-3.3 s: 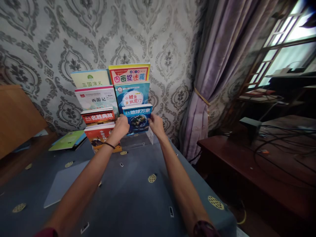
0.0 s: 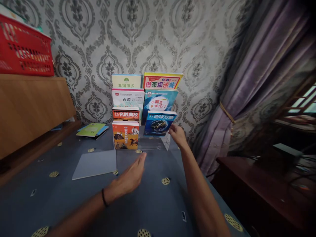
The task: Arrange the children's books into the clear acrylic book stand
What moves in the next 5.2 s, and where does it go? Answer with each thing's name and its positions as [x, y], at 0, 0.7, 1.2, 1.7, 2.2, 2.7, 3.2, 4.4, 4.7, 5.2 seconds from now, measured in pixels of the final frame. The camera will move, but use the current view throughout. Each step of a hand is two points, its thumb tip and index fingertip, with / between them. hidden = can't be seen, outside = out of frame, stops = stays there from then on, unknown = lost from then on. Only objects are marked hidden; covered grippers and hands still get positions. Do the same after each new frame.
green-backed book with girl on cover: [91, 130] [91, 130] [90, 129] [91, 129] [86, 151] [99, 169] [99, 176] [103, 178] [105, 179] [108, 177]
left hand: [141, 168]/[147, 153] [117, 162]/[123, 157] [91, 138]/[94, 134] [90, 136]/[93, 136] [92, 155]/[93, 158] [114, 179]/[113, 179] [95, 155]/[99, 154] [94, 160]/[98, 161] [95, 162]/[101, 160] [102, 168]/[112, 163]
right hand: [168, 129]/[165, 124] [166, 133]/[168, 126] [142, 161]/[139, 154] [138, 167]/[133, 164] [137, 168]/[131, 164] [136, 168]/[131, 165] [113, 186]/[110, 178] [99, 177]/[107, 163] [117, 175]/[121, 163] [117, 175]/[120, 163]

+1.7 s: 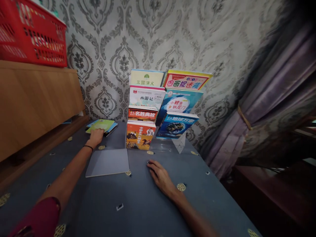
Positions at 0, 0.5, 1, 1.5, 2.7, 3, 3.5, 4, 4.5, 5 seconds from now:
green-backed book with girl on cover: [101, 126] [97, 149] [112, 169] [111, 175] [114, 178] [117, 179] [119, 177] [116, 178] [117, 178] [118, 177]
left hand: [100, 133]/[103, 132] [104, 153]/[105, 156] [128, 181]/[126, 180] [107, 154]/[110, 152] [106, 159]/[109, 160] [107, 160]/[112, 159] [113, 167]/[122, 162] [108, 161]/[112, 158] [103, 161]/[111, 158] [100, 164]/[109, 157]
right hand: [151, 170]/[145, 165] [150, 170]/[144, 166] [149, 171]/[144, 167] [128, 189]/[124, 180] [113, 177]/[119, 162] [131, 177]/[133, 164] [130, 177]/[133, 164] [131, 176]/[133, 165] [98, 181]/[103, 165] [94, 193]/[89, 184]

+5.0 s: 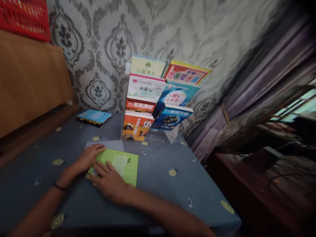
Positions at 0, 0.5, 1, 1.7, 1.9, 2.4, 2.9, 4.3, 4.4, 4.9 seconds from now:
green-backed book with girl on cover: [115, 167] [112, 167] [115, 169] [113, 183] [113, 183] [112, 183] [113, 183] [112, 176] stops
left hand: [95, 156]/[104, 149] [96, 153]/[104, 148] [103, 168]/[105, 162] [96, 172]/[99, 169] [96, 181]/[103, 171] [96, 183]/[102, 173] [120, 221]/[115, 185] [112, 173]/[117, 166] [118, 164]/[121, 158] [119, 162]/[124, 156]
right hand: [91, 184]/[85, 176] [109, 192]/[108, 174] [130, 167]/[128, 159] [127, 176]/[125, 177] [98, 179]/[93, 170] [95, 171]/[93, 160] [105, 164]/[103, 155] [137, 183]/[129, 189] [129, 195]/[121, 194] [118, 225]/[111, 198]

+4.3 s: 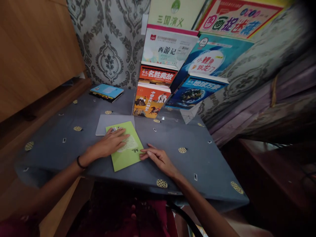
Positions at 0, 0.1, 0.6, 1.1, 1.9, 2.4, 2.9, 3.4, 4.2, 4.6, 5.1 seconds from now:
green-backed book with girl on cover: [124, 144] [124, 144] [125, 145] [126, 144] [131, 143] [130, 139] [131, 145] stops
left hand: [124, 142]/[129, 137] [129, 136]/[133, 131] [131, 134]/[135, 130] [105, 144]/[125, 143] [128, 142]/[121, 146] [123, 122]/[125, 125] [119, 137]/[121, 134] [119, 138]/[122, 135] [134, 128]/[139, 129] stops
right hand: [147, 152]/[139, 156] [138, 160]/[131, 159] [128, 180]/[123, 161] [141, 171]/[135, 157] [145, 164]/[142, 152] [145, 143]/[143, 147] [129, 140]/[127, 134] [122, 134]/[123, 124] [148, 150]/[139, 142] [137, 175]/[127, 164] [123, 180]/[120, 159]

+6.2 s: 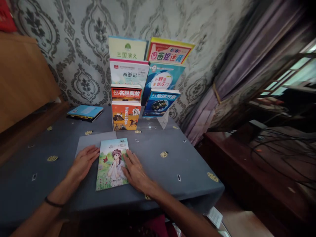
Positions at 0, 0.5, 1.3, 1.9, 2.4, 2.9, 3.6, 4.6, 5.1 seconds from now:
green-backed book with girl on cover: [114, 163] [114, 165] [137, 151] [151, 137] [166, 109] [166, 99] [166, 100] [159, 103] [158, 103]
left hand: [98, 151]/[96, 146] [103, 159]/[99, 155] [128, 151]/[131, 147] [141, 139]/[143, 133] [151, 111]/[154, 108] [151, 99]/[153, 96] [151, 98]/[153, 98] [151, 100]/[148, 96] unknown
right hand: [123, 168]/[121, 155] [123, 169]/[122, 155] [153, 147]/[147, 146] [166, 139]/[160, 139] [177, 110]/[173, 108] [177, 100]/[173, 98] [176, 101]/[172, 100] [171, 105]/[169, 97] [170, 106]/[166, 102]

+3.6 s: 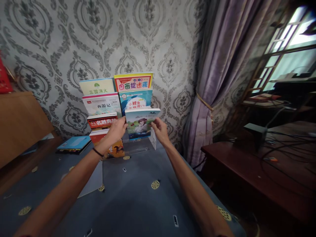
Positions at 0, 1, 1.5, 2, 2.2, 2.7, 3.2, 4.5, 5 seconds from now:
right hand: [150, 122]/[149, 121] [150, 125]/[148, 118] [151, 127]/[147, 123] [150, 129]/[147, 122] stops

